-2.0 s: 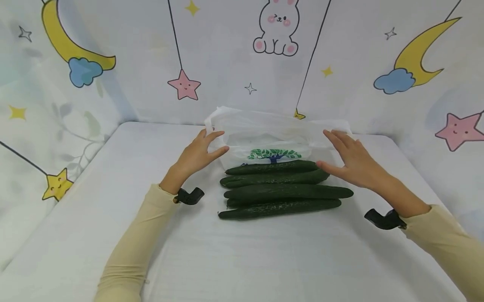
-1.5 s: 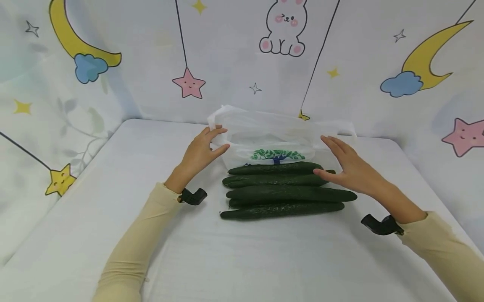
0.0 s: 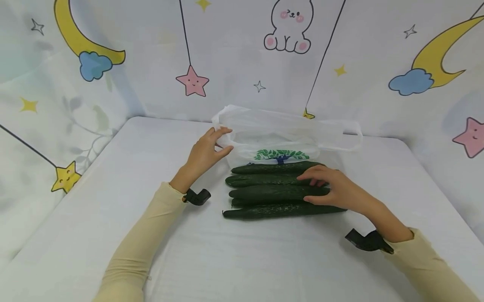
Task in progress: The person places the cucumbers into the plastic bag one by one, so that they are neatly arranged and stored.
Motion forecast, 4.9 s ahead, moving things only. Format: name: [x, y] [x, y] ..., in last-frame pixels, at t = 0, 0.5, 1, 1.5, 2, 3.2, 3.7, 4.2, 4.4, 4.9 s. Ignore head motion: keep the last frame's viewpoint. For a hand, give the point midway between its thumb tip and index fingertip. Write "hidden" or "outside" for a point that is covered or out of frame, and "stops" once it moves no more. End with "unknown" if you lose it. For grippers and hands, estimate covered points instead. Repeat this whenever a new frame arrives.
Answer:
long dark green cucumber: [295, 194] [295, 194] [295, 193] [295, 194] [297, 194] [298, 189] [298, 182] [299, 170] [297, 166] [291, 159]
right hand: [304, 191] [301, 196] [302, 196] [302, 196] [304, 196] [304, 192] [303, 184] [305, 172] [304, 168] [296, 160]

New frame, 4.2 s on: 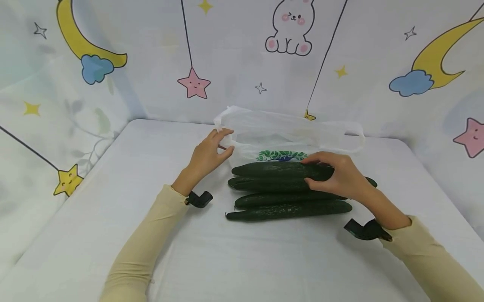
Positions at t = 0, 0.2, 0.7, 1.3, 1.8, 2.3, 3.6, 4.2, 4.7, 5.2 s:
white plastic bag with tree print: [283, 141] [282, 141] [282, 139] [281, 136] [281, 131] [281, 127] [280, 143] [281, 143] [280, 147] [280, 147]
long dark green cucumber: [302, 171] [300, 168] [294, 160] [290, 152] [286, 144] [288, 138] [292, 130] [289, 131] [287, 134] [283, 136]
right hand: [308, 173] [307, 169] [299, 161] [296, 153] [293, 144] [293, 140] [296, 131] [289, 131] [284, 134] [279, 137]

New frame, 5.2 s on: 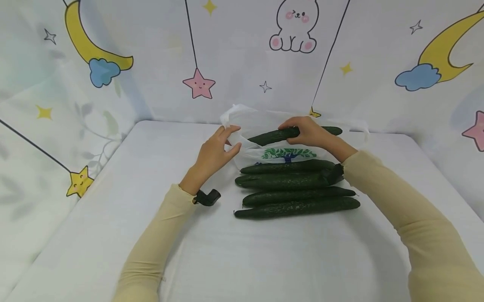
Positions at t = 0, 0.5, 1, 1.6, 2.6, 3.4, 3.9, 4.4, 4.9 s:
white plastic bag with tree print: [287, 145] [285, 146] [277, 133] [275, 131] [275, 137] [277, 137] [280, 138] stops
long dark green cucumber: [289, 133] [286, 137] [284, 141] [281, 139] [281, 145] stops
right hand: [285, 135] [286, 138] [288, 142] [284, 140] [287, 144] [290, 146] [294, 148] [296, 152] [294, 162]

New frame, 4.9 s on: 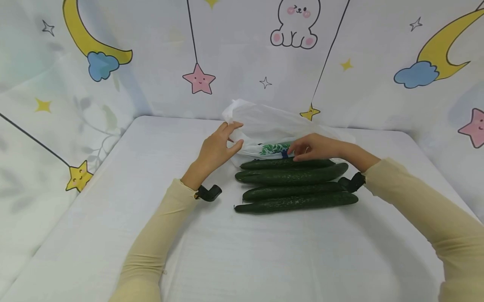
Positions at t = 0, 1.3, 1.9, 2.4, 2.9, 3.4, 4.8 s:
dark green cucumber with tapered tip: [295, 174] [295, 174] [294, 175] [295, 174] [297, 170] [299, 156] [296, 144]
right hand: [293, 158] [298, 180] [298, 180] [298, 177] [300, 172] [306, 159] [297, 145]

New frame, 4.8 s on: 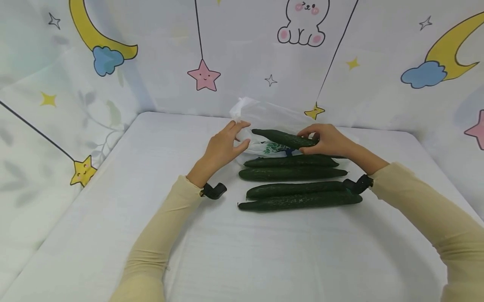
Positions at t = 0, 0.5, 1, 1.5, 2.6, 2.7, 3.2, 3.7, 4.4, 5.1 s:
white plastic bag with tree print: [289, 127] [288, 126] [286, 123] [286, 121] stops
dark green cucumber with tapered tip: [301, 143] [301, 140] [298, 135] [296, 134] [293, 132] [292, 132] [290, 131] [289, 132] [287, 132] [285, 133]
right hand: [302, 144] [297, 141] [292, 136] [289, 134] [288, 133] [287, 132] [285, 132] stops

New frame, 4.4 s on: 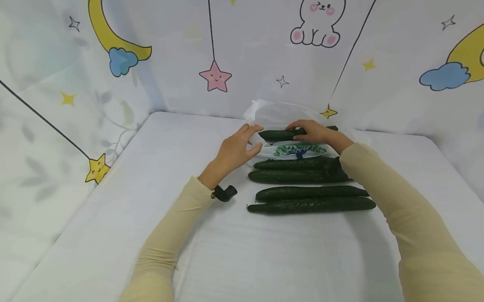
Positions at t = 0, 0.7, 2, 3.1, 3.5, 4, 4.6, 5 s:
right hand: [292, 134] [292, 134] [294, 142] [296, 150] [298, 156] [298, 169] [300, 177] [300, 177]

